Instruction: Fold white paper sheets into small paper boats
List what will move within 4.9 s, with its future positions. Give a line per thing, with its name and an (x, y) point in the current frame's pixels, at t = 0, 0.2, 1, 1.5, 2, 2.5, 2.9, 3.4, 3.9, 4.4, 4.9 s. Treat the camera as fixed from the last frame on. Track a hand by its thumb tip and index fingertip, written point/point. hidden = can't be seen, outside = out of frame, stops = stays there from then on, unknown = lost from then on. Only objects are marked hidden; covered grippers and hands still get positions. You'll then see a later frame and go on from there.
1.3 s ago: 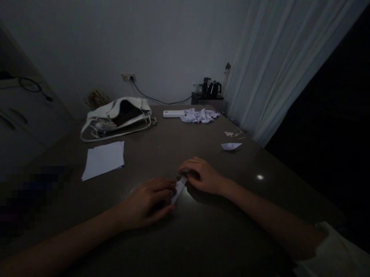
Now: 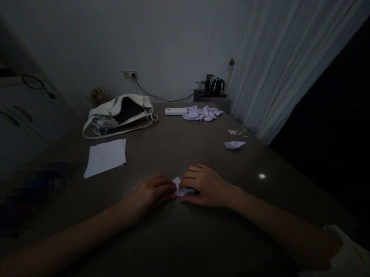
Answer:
folded white paper: (180, 189) (179, 188) (173, 178) (174, 194) (181, 189) (179, 191) (176, 198) (176, 201) (179, 202) (182, 205) (180, 206)
left hand: (173, 195)/(178, 192) (174, 195)/(179, 192) (167, 182)/(173, 173) (174, 197)/(182, 176) (175, 190)/(178, 180) (174, 185)/(172, 192) (171, 184)/(170, 198) (175, 184)/(174, 188) (176, 187)/(171, 194) (177, 197)/(174, 200) (176, 194)/(173, 201)
right hand: (180, 202)/(181, 191) (180, 196)/(180, 189) (174, 193)/(175, 192) (174, 194)/(176, 186) (180, 184)/(176, 181) (180, 181)/(181, 180) (174, 190)/(181, 193) (174, 190)/(177, 194) (175, 195)/(177, 191) (175, 204)/(178, 201) (177, 199)/(178, 200)

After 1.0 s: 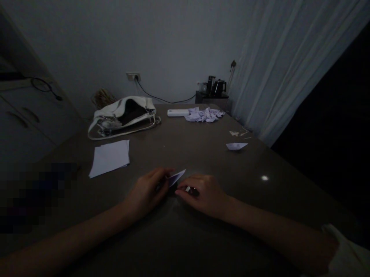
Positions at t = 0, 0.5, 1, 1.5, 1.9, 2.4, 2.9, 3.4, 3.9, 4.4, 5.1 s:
folded white paper: (176, 178) (177, 194) (184, 189) (182, 191) (178, 198) (178, 201) (181, 201) (184, 204) (182, 206) (180, 210) (177, 213)
left hand: (169, 182)/(175, 174) (177, 196)/(184, 177) (178, 190)/(180, 180) (177, 185)/(174, 192) (174, 184)/(173, 198) (178, 185)/(176, 188) (178, 187)/(174, 194) (180, 196)/(177, 200) (179, 193)/(175, 201) (178, 198)/(172, 204) (178, 204)/(171, 207)
right hand: (176, 193)/(178, 192) (177, 194)/(178, 186) (183, 184)/(179, 181) (182, 181)/(183, 180) (176, 189)/(183, 193) (177, 190)/(179, 194) (177, 195)/(179, 191) (178, 203)/(180, 201) (179, 198)/(180, 200) (179, 203)/(181, 203) (175, 209)/(179, 206)

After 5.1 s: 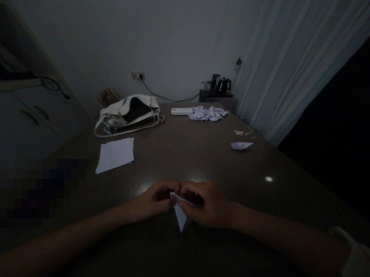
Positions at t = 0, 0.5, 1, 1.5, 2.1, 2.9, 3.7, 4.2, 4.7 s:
folded white paper: (181, 211) (182, 208) (185, 200) (184, 201) (185, 201) (186, 193) (184, 181) (182, 174) (178, 173)
left hand: (182, 202)/(174, 205) (182, 201)/(175, 202) (180, 193)/(180, 194) (179, 189)/(177, 194) (175, 179)/(176, 194) (178, 181)/(177, 188) (176, 175)/(176, 179) (174, 167)/(179, 171) (180, 177)/(183, 180)
right hand: (179, 207)/(182, 205) (179, 208)/(184, 203) (180, 196)/(186, 193) (181, 198)/(186, 195) (180, 201)/(186, 196) (182, 188)/(186, 188) (190, 174)/(186, 174) (189, 182)/(187, 169) (186, 187)/(184, 168)

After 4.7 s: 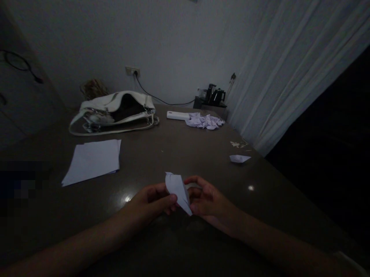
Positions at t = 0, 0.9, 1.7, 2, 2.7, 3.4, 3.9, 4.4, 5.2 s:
folded white paper: (178, 192) (182, 200) (185, 214) (184, 210) (185, 192) (177, 168) (178, 166) (178, 165) (173, 163)
left hand: (182, 198)/(183, 200) (175, 223)/(192, 212) (177, 232)/(184, 240) (177, 231)/(185, 236) (179, 215)/(186, 216) (179, 183)/(180, 185) (178, 184)/(179, 183) (177, 183)/(178, 183) (174, 177)/(176, 178)
right hand: (191, 213)/(184, 185) (191, 213)/(181, 191) (192, 236)/(178, 195) (191, 230)/(178, 192) (189, 207)/(187, 177) (182, 190)/(173, 160) (183, 187)/(175, 158) (180, 183)/(176, 157) (179, 176)/(179, 159)

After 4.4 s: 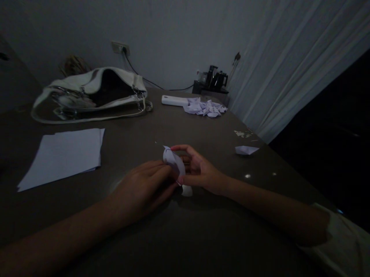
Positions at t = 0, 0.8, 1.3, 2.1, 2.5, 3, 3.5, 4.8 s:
folded white paper: (174, 162) (167, 158) (163, 157) (173, 163) (167, 167) (176, 157) (180, 153) (175, 179)
left hand: (173, 184)/(174, 184) (169, 177)/(172, 177) (168, 174)/(171, 170) (168, 170)/(170, 168) (170, 167)/(171, 155) (167, 154)/(167, 163) (169, 158)/(169, 160) (175, 170)/(174, 170)
right hand: (177, 186)/(172, 151) (175, 176)/(176, 153) (174, 173)/(178, 165) (177, 167)/(179, 165) (177, 166)/(181, 163) (188, 149)/(189, 143) (190, 146)/(190, 143) (178, 166)/(177, 158)

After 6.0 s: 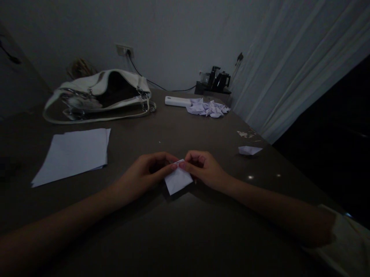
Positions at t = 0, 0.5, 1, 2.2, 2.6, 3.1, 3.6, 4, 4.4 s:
folded white paper: (178, 178) (175, 183) (179, 176) (172, 180) (172, 175) (172, 173) (170, 169) (172, 170) (169, 166)
left hand: (180, 166)/(182, 165) (178, 170)/(182, 172) (177, 160)/(175, 172) (179, 171)/(176, 183) (176, 167)/(174, 177) (177, 164)/(175, 173) (174, 161)/(173, 171) (176, 161)/(174, 172) (174, 157)/(173, 168)
right hand: (178, 164)/(185, 170) (177, 167)/(185, 176) (182, 161)/(191, 174) (177, 180)/(178, 184) (176, 185)/(176, 184) (177, 181)/(179, 183) (177, 170)/(182, 181) (178, 173)/(184, 182) (184, 160)/(184, 176)

